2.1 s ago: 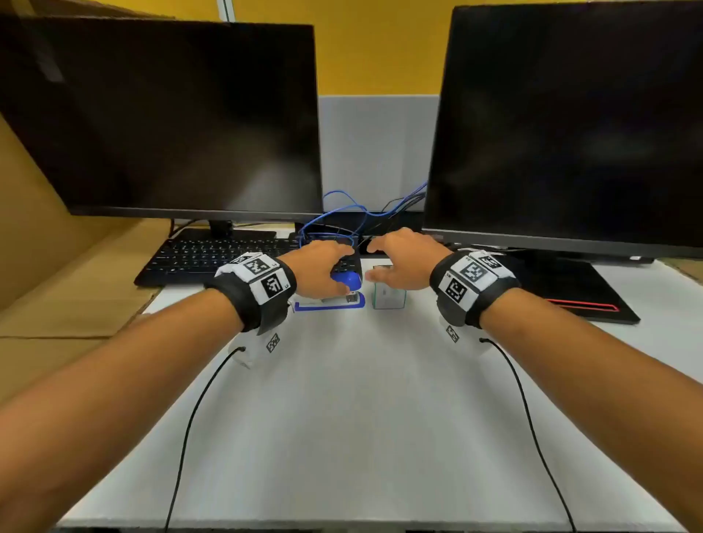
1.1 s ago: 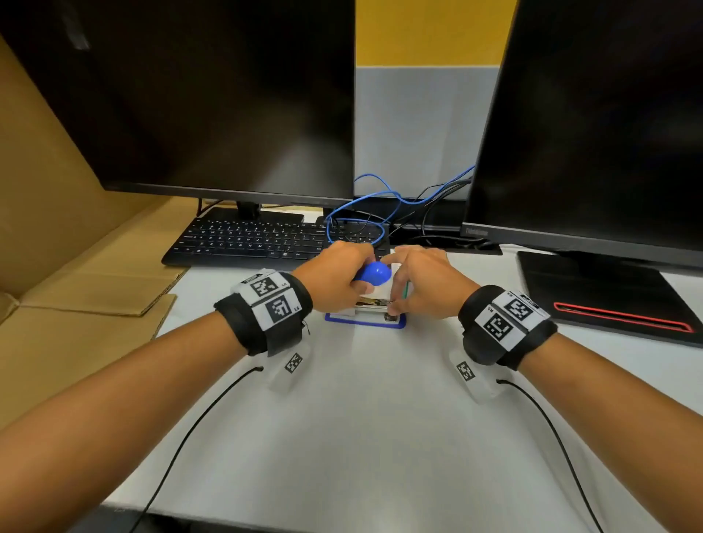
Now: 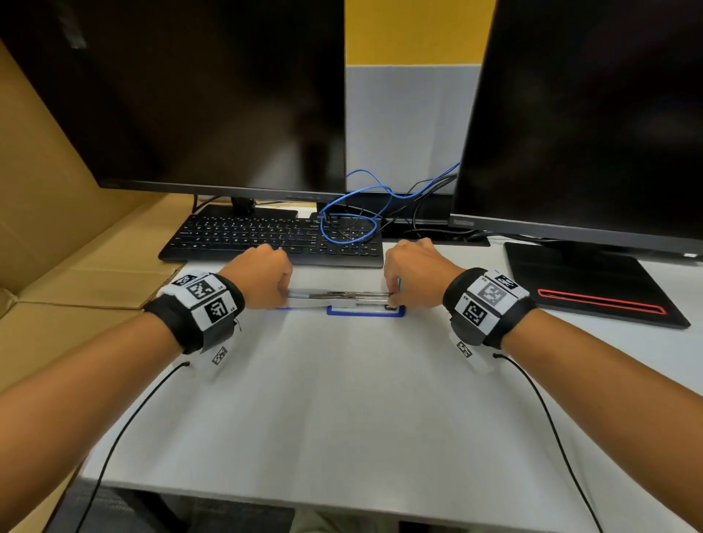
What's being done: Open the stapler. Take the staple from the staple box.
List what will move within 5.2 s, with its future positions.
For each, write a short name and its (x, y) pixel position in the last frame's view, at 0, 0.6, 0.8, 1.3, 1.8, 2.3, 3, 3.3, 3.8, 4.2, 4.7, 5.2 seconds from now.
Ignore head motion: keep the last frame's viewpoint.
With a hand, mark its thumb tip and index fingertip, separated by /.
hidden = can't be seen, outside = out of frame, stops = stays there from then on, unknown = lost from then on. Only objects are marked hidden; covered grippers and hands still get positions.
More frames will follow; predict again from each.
blue and white stapler: (358, 302) (365, 304) (365, 305) (364, 304) (365, 303) (366, 308) stops
small white and green staple box: (405, 278) (405, 278) (405, 278) (405, 278) (414, 276) (416, 290) (430, 306) (430, 306) (431, 304) (433, 305) (434, 305) (431, 311)
strip of metal staples: hidden hidden hidden hidden hidden hidden hidden hidden hidden hidden (421, 281) (420, 256)
left hand: (287, 304)/(283, 298) (350, 303)/(355, 293) (349, 303)/(353, 293) (350, 300)/(355, 290) (350, 301)/(355, 289) (390, 292)/(383, 272) (428, 288)/(435, 277) (427, 290)/(423, 275) (424, 296)/(403, 290) (423, 300)/(403, 293) (426, 301)/(406, 294) (419, 256)/(418, 252)
right hand: (386, 301)/(397, 299) (378, 291)/(370, 288) (376, 293)/(361, 295) (378, 297)/(374, 298) (401, 281)/(391, 263) (418, 293)/(409, 261) (442, 300)/(445, 291) (426, 295)/(439, 296) (433, 284)/(433, 292) (429, 287)/(427, 288) (431, 281)/(429, 276) (425, 265)/(417, 258)

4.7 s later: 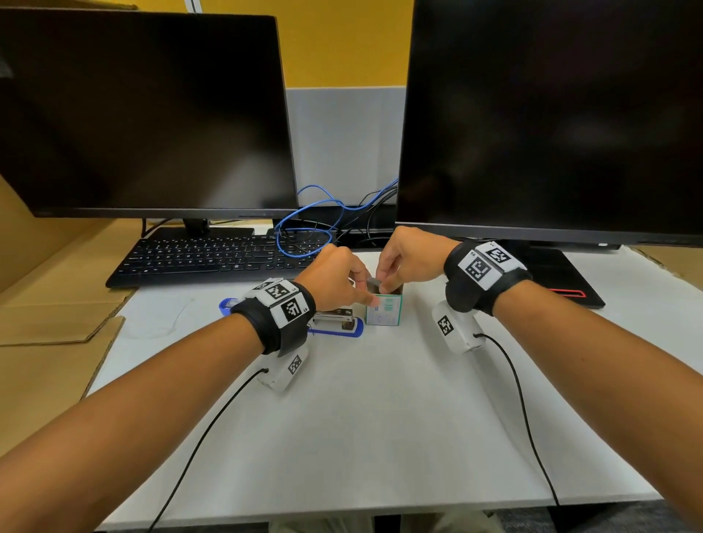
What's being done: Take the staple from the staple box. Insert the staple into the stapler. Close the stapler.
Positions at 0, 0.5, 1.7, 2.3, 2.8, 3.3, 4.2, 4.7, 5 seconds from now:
blue and white stapler: (328, 322) (328, 322) (328, 322) (328, 322) (327, 322) (329, 323) (320, 324) (314, 321) (322, 319)
small white and green staple box: (383, 308) (382, 313) (382, 313) (382, 313) (382, 313) (383, 307) (354, 289) (344, 287) (338, 285)
strip of metal staples: (373, 287) (369, 263) (333, 309) (335, 309) (339, 311) hidden hidden hidden hidden
left hand: (378, 305)/(359, 300) (367, 263)/(366, 259) (324, 314)/(324, 306) (328, 320)/(328, 302) (323, 314)/(326, 308) (336, 318)/(342, 309) (317, 317)/(314, 289) (255, 328)/(259, 319) (265, 321)/(267, 315)
right hand: (382, 285)/(381, 282) (374, 271)/(367, 265) (337, 318)/(342, 311) (336, 322)/(341, 304) (355, 310)/(353, 285) (382, 312)/(374, 275) (352, 289)/(369, 270) (329, 306)/(335, 299) (346, 311)/(343, 306)

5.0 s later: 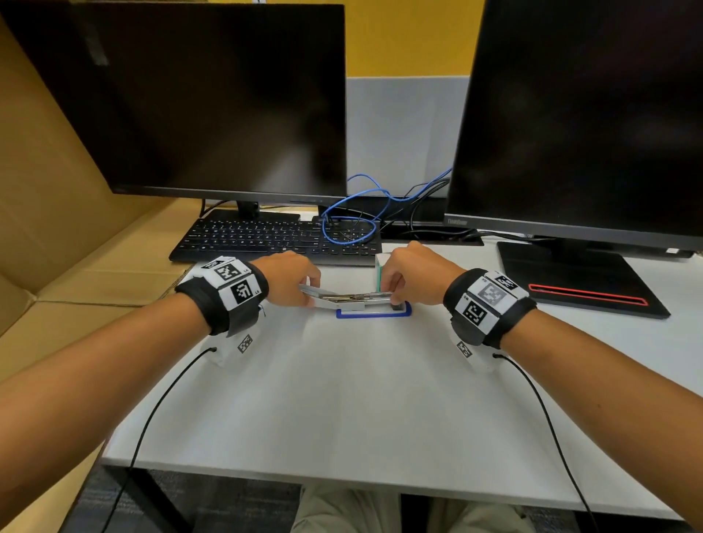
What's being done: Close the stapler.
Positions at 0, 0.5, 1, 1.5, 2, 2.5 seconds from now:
blue and white stapler: (366, 304) (369, 302) (376, 301) (374, 304) (308, 288) (311, 275)
left hand: (312, 301)/(313, 296) (349, 286)/(345, 254) (385, 304)/(382, 285) (362, 314)/(342, 303) (290, 297)/(273, 289) (291, 281)/(277, 275)
right hand: (390, 299)/(387, 293) (392, 300)/(387, 292) (408, 313)/(407, 296) (386, 279)/(395, 270) (410, 265)/(386, 258) (404, 265)/(390, 235)

